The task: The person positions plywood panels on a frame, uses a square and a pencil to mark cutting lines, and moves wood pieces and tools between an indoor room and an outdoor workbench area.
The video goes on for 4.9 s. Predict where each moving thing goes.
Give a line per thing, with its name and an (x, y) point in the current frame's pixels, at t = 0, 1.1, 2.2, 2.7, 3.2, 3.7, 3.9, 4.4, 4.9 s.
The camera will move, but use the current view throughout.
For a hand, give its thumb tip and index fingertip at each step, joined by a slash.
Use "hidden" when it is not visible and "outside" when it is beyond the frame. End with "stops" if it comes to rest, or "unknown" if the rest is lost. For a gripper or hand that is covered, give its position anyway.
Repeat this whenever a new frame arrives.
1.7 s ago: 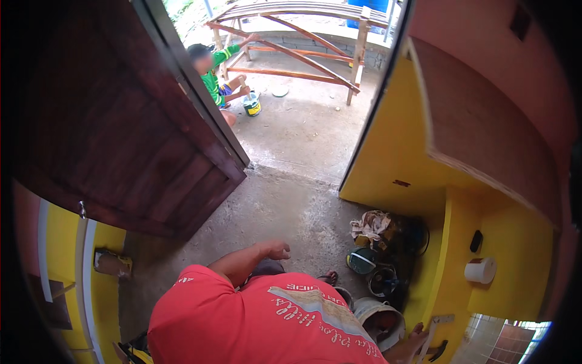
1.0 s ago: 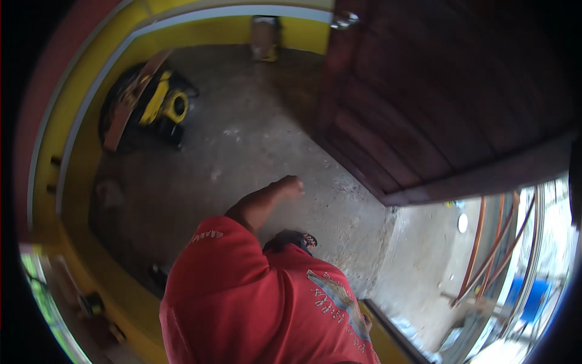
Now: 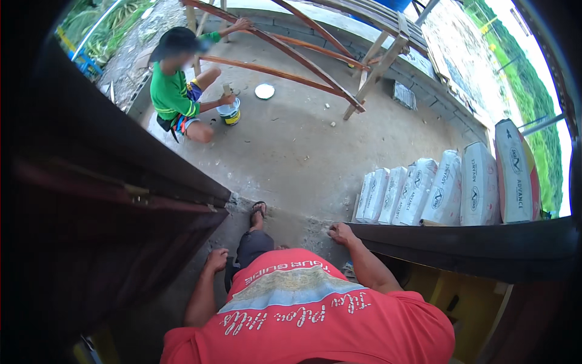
small rectangular plywood panel: hidden (481, 115) (481, 115) (481, 115) (481, 115) (481, 114) (481, 113) (485, 110) (488, 101)
hand saw with black handle: hidden (477, 111) (477, 111) (477, 111) (477, 111) (478, 112) (481, 110) (466, 92) (477, 88)
left hand: (226, 252)/(228, 250) (344, 111)/(341, 112) (444, 111)/(440, 112) (465, 116)/(462, 115) (475, 110)/(474, 109) (469, 109)/(468, 108) (472, 109)/(471, 107) (463, 102)/(461, 99) (478, 98)/(477, 102)
right hand: (329, 233)/(332, 230) (403, 136)/(402, 141) (456, 163)/(454, 164) (474, 159)/(473, 161) (482, 135)/(480, 137) (482, 128)/(479, 129) (483, 127)/(480, 128) (491, 123)/(489, 123) (495, 112)/(491, 111)

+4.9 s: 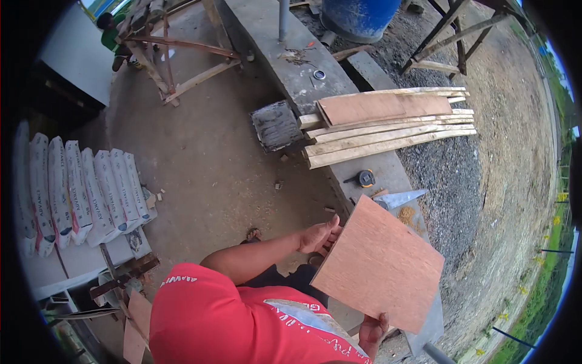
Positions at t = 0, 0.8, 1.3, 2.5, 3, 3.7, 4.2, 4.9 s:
small rectangular plywood panel: (380, 264) (90, 134) (89, 124) (53, 112) (41, 140) (24, 170) hidden hidden
left hand: (340, 221)/(348, 232) (94, 211)/(100, 199) (68, 147)/(72, 148) (44, 115)/(45, 118) (45, 144)/(46, 148) (27, 173)/(29, 176) unknown
right hand: (387, 314)/(390, 299) (148, 73)/(153, 88) (137, 94)/(145, 105) (73, 95)/(77, 95) (27, 140)/(28, 140) (31, 170)/(34, 175) unknown

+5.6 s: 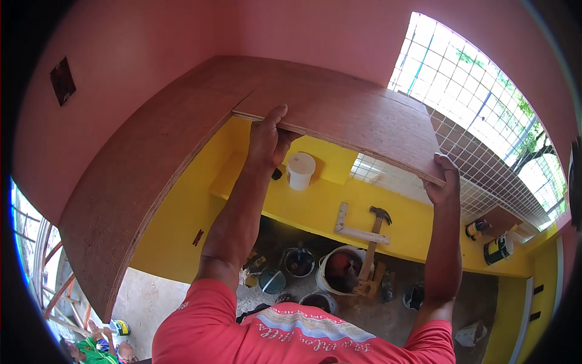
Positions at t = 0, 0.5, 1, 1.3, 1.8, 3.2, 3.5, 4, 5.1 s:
small rectangular plywood panel: (341, 118) (358, 114) (347, 114) (359, 116) (351, 114) (370, 124) (396, 141) (418, 170) (375, 142)
left hand: (285, 105)/(292, 103) (270, 98)/(283, 95) (258, 98)/(262, 91) (243, 96)/(247, 88) (247, 103)/(248, 98) (257, 109)/(266, 102) (273, 138)/(285, 126) (306, 194)/(325, 182) (368, 171)/(370, 165)
right hand: (439, 156)/(436, 155) (434, 151)/(429, 149) (437, 156)/(431, 146) (432, 154)/(426, 137) (435, 155)/(427, 139) (436, 156)/(428, 143) (454, 192)/(455, 161) (370, 256)/(410, 232) (468, 181)/(488, 174)

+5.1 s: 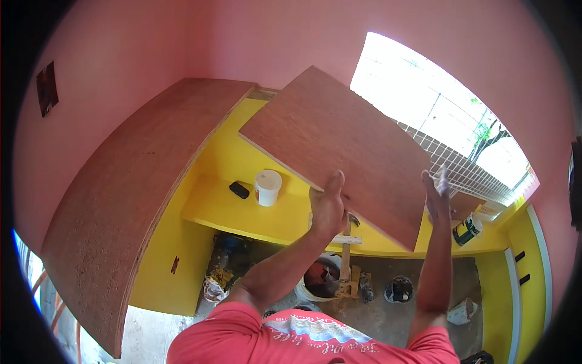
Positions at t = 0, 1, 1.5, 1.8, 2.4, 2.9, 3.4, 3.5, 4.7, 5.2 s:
small rectangular plywood panel: (338, 150) (306, 127) (300, 127) (300, 127) (318, 129) (308, 126) (302, 128) (303, 127) (315, 132) (316, 134)
left hand: (337, 174)/(338, 169) (302, 136)/(305, 146) (231, 126)/(231, 123) (232, 131)/(227, 124) (220, 128)/(220, 120) (226, 132)/(219, 123) stops
right hand: (423, 170)/(440, 162) (382, 143)/(378, 140) (383, 141)/(378, 136) (383, 140)/(378, 137) (379, 141)/(376, 137) (382, 137)/(382, 135) (384, 136)/(379, 136) (384, 137)/(380, 136) (377, 136)/(376, 138) (376, 145)/(369, 136)

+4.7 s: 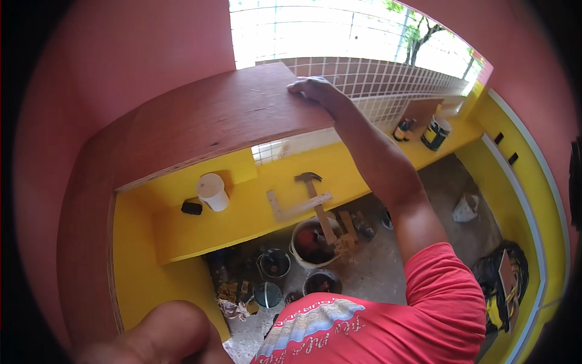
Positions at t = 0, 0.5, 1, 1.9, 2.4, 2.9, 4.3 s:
small rectangular plywood panel: (218, 121) (221, 122) (222, 122) (240, 121) stops
right hand: (289, 88)/(291, 90) (294, 98)/(282, 91) (285, 89)/(292, 98) (287, 92)/(294, 87) stops

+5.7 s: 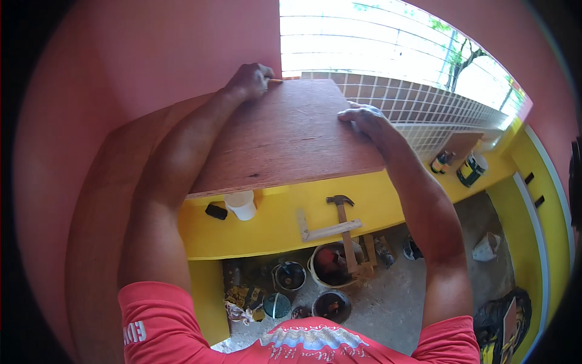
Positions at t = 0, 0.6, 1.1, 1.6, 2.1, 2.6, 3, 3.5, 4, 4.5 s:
small rectangular plywood panel: (288, 136) (255, 134) (250, 139) (264, 138) (260, 131) (243, 142) (245, 140) (245, 141) (252, 139) (263, 136)
yellow-orange pencil: (273, 81) (194, 223) (134, 202) (128, 201) (178, 222) (148, 213) (150, 215) (182, 229) (182, 230) (177, 224)
left hand: (270, 76)/(275, 74) (200, 211)/(204, 217) (156, 192)/(158, 197) (144, 189)/(153, 195) (197, 216)/(206, 219) (159, 193)/(164, 189) (157, 191)/(160, 191) (157, 188)/(157, 193) (158, 189)/(160, 189) (148, 187)/(152, 191)
right hand: (345, 115)/(346, 112) (353, 110)/(351, 112) (351, 114)/(352, 107) (351, 117)/(357, 105) (354, 117)/(351, 106) (351, 117)/(355, 101) (351, 112)/(357, 101) (352, 112)/(358, 103) (356, 120)/(354, 106) (349, 113)/(348, 110)

